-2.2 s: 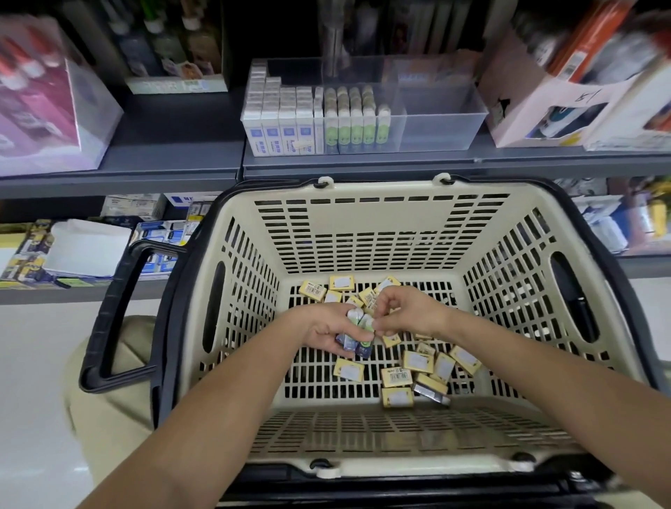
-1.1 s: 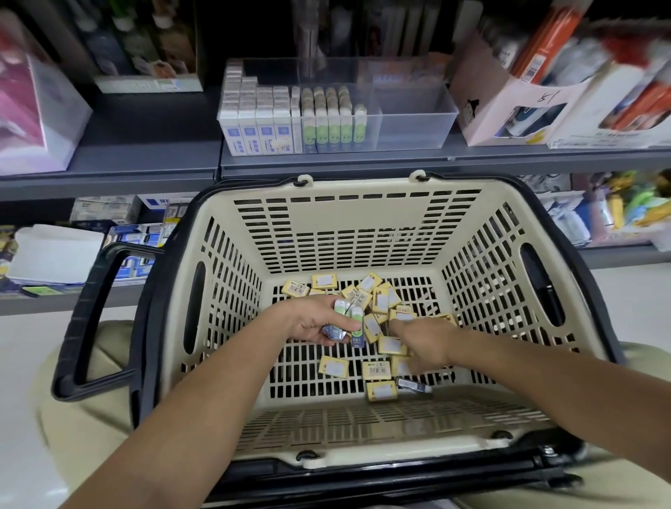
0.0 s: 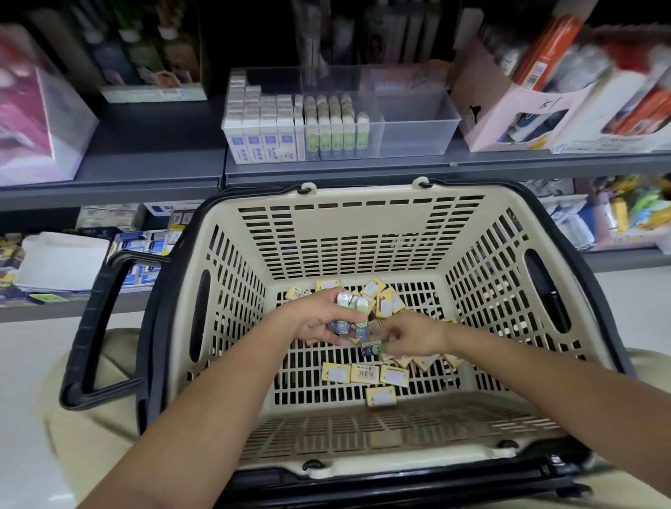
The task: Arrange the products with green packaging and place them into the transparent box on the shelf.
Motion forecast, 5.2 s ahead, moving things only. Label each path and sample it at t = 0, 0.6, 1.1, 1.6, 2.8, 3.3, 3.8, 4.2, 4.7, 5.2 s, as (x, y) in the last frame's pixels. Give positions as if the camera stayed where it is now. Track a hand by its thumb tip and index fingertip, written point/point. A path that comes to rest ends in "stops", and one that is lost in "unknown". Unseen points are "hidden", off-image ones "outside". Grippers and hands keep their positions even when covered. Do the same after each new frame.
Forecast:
green and white eraser: (372, 347) (391, 206) (370, 92) (360, 118) (360, 110) stops
green and white eraser: (362, 314) (371, 207) (324, 130) (330, 140) (366, 86) (361, 111) (360, 105) stops
green and white eraser: (344, 311) (357, 203) (311, 126) (318, 135) (311, 132) (312, 134) (337, 107) (369, 70) (366, 87) (367, 83)
green and white eraser: (338, 318) (345, 203) (300, 132) (306, 141) (297, 141) (298, 142) (292, 136) (298, 134) (299, 132) (347, 110)
green and white eraser: hidden (349, 191) (300, 116) (307, 127) (298, 127) (299, 128) (293, 124) (295, 123) (295, 120) hidden
left hand: (367, 320)/(360, 307) (376, 211)/(369, 187) (329, 135)/(319, 116) (333, 144)/(324, 123) (321, 139)/(314, 126) (322, 140)/(318, 137) (317, 129)/(316, 129) (319, 131)/(316, 132) (325, 130)/(319, 125) (350, 109)/(353, 108)
right hand: (382, 350)/(381, 348) (393, 201)/(390, 197) (375, 86)/(366, 89) (370, 108)/(364, 117) (364, 75)/(370, 76) (362, 96)/(357, 105) (341, 91)/(337, 90) (373, 50)/(372, 54) (368, 59)/(368, 60) (373, 60)/(373, 60)

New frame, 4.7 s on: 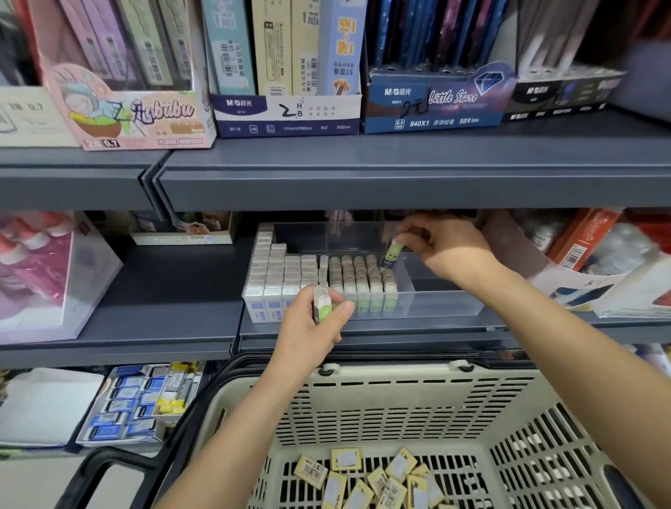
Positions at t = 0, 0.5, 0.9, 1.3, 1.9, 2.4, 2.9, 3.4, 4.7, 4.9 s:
green and white eraser: (393, 252) (394, 248) (398, 235) (386, 246) (385, 262) stops
green and white eraser: (324, 305) (374, 276) (373, 277) (372, 276) (339, 304) (361, 336) (420, 267) (410, 280) (404, 299) (404, 299)
green and white eraser: (321, 293) hidden hidden hidden (342, 293) (343, 305) (344, 317) (360, 314) (408, 259) (403, 267)
left hand: (352, 303)/(346, 300) (378, 276)/(380, 273) (378, 275)/(379, 270) (378, 276)/(378, 272) (360, 301)/(371, 303) (390, 338)/(389, 338) (358, 324)/(364, 320) (365, 319)/(373, 306) (352, 316)/(356, 305) (354, 318)/(358, 308)
right hand: (397, 230)/(395, 227) (401, 229)/(400, 226) (410, 214)/(406, 215) (391, 223)/(390, 222) (390, 249)/(385, 251) (365, 331)/(349, 324) (426, 252)/(427, 251) (406, 272)/(401, 264) (421, 250)/(407, 248) (412, 258)/(402, 258)

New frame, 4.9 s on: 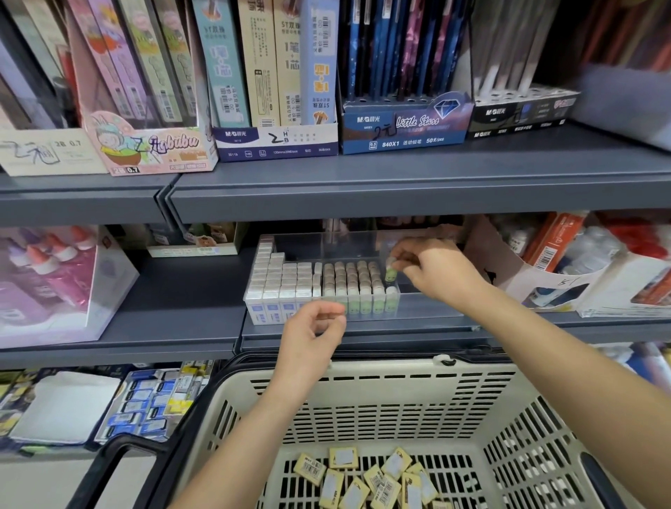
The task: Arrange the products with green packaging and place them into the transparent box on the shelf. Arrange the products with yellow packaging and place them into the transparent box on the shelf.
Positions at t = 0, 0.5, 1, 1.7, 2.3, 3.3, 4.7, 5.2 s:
green and white eraser: (391, 272) (391, 286) (389, 280) stops
yellow eraser: hidden hidden hidden hidden hidden hidden (427, 504) (418, 441)
yellow eraser: hidden hidden outside outside outside outside (368, 495) (377, 423)
yellow eraser: hidden hidden outside (390, 507) (382, 499) outside (350, 486) (357, 422)
yellow eraser: hidden hidden outside outside outside outside hidden (350, 429)
left hand: (342, 316)/(345, 307) (350, 331)/(354, 323) (357, 425)/(363, 423) outside/(330, 507) outside outside/(340, 497) (377, 502)/(363, 469) (381, 427)/(371, 403)
right hand: (397, 262)/(388, 263) (392, 278)/(385, 282) (401, 427)/(411, 449) outside/(392, 489) outside/(381, 502) outside outside/(422, 480) (426, 444)/(415, 433)

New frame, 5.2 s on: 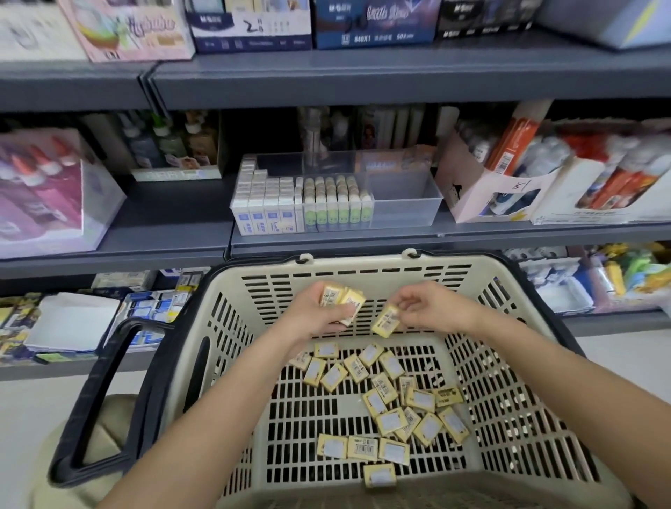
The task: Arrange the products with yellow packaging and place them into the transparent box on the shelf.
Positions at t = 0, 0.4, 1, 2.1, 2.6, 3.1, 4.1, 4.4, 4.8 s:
yellow eraser: (386, 321) (405, 176) (380, 213) stops
yellow eraser: (351, 305) (346, 221) (345, 211) (394, 172) (380, 198) hidden hidden hidden (381, 200)
yellow eraser: (333, 298) (325, 218) (325, 208) (356, 208) (362, 214) (373, 205) hidden hidden (379, 195)
yellow eraser: (327, 299) (318, 222) (318, 212) (337, 210) (342, 216) (340, 216) (357, 217) (374, 197) (379, 188)
left hand: (355, 308)/(347, 291) (347, 222)/(338, 208) (345, 211)/(336, 199) (354, 207)/(351, 196) (359, 213)/(358, 203) (352, 218)/(355, 205) (359, 224)/(364, 209) (351, 212)/(358, 205) (339, 241)/(341, 243)
right hand: (392, 320)/(383, 314) (412, 174)/(409, 167) (383, 194)/(377, 205) (394, 171)/(390, 164) (380, 186)/(374, 188) (378, 195)/(380, 193) (368, 186)/(368, 189) (380, 188)/(377, 183) (388, 183)/(383, 178)

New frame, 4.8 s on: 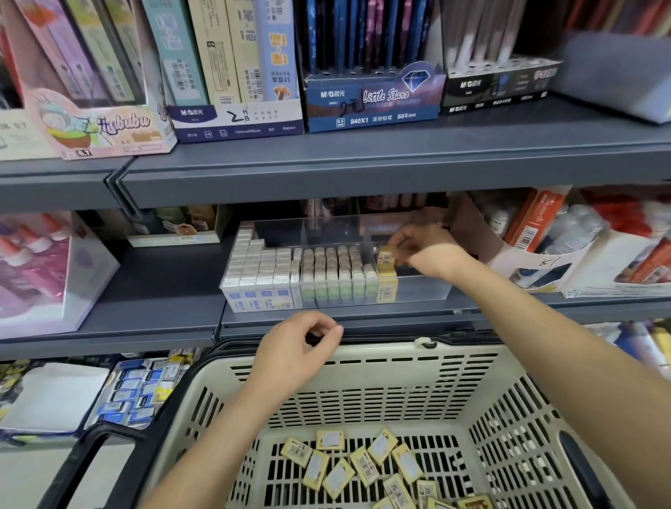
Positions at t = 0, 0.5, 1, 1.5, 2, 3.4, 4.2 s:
stack of yellow erasers: hidden hidden hidden hidden (316, 462) (290, 463) (285, 446)
left hand: (339, 330)/(341, 333) (322, 319)/(330, 319) (325, 408)/(330, 406) (297, 455)/(309, 427) (330, 447)/(330, 446) (306, 437)/(305, 436) (299, 435)/(287, 424)
right hand: (395, 252)/(389, 247) (396, 252)/(387, 241) (370, 424)/(364, 414) (366, 480)/(353, 438) (323, 486)/(334, 441) (339, 488)/(342, 464) (304, 496)/(308, 451)

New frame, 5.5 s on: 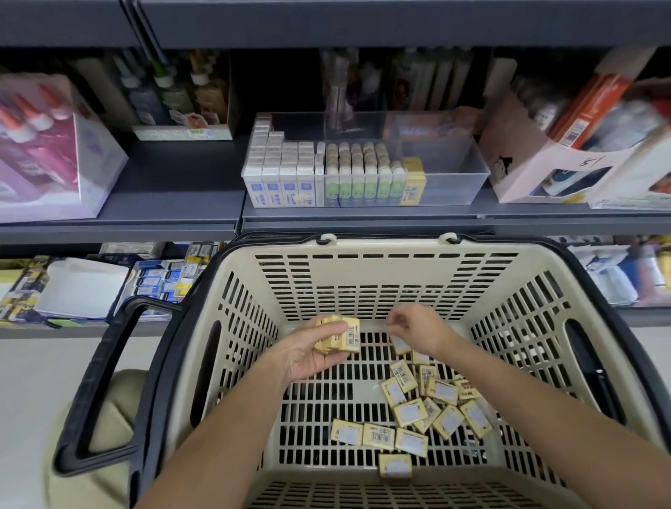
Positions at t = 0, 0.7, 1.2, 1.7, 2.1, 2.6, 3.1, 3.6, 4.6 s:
yellow eraser: (401, 342) (390, 332) (412, 270) (433, 137) (421, 129) (418, 136) (410, 152) stops
yellow eraser: (350, 335) (371, 319) (387, 269) (367, 199) (367, 200) (366, 201) (366, 203) (389, 194) (437, 186)
stack of yellow erasers: (330, 335) (348, 312) (354, 257) (335, 193) (334, 194) (333, 194) (335, 194) (355, 186) (390, 197)
left hand: (350, 334)/(349, 325) (375, 316)/(369, 298) (385, 259)/(378, 235) (361, 191)/(349, 172) (360, 192)/(347, 173) (360, 194)/(348, 174) (361, 195)/(349, 175) (385, 186)/(372, 166) (410, 193)/(399, 177)
right hand: (391, 330)/(385, 324) (383, 335)/(375, 339) (414, 254)/(412, 251) (443, 138)/(439, 129) (429, 125)/(419, 117) (423, 135)/(415, 124) (422, 149)/(415, 147) (409, 147)/(405, 167) (436, 155)/(426, 159)

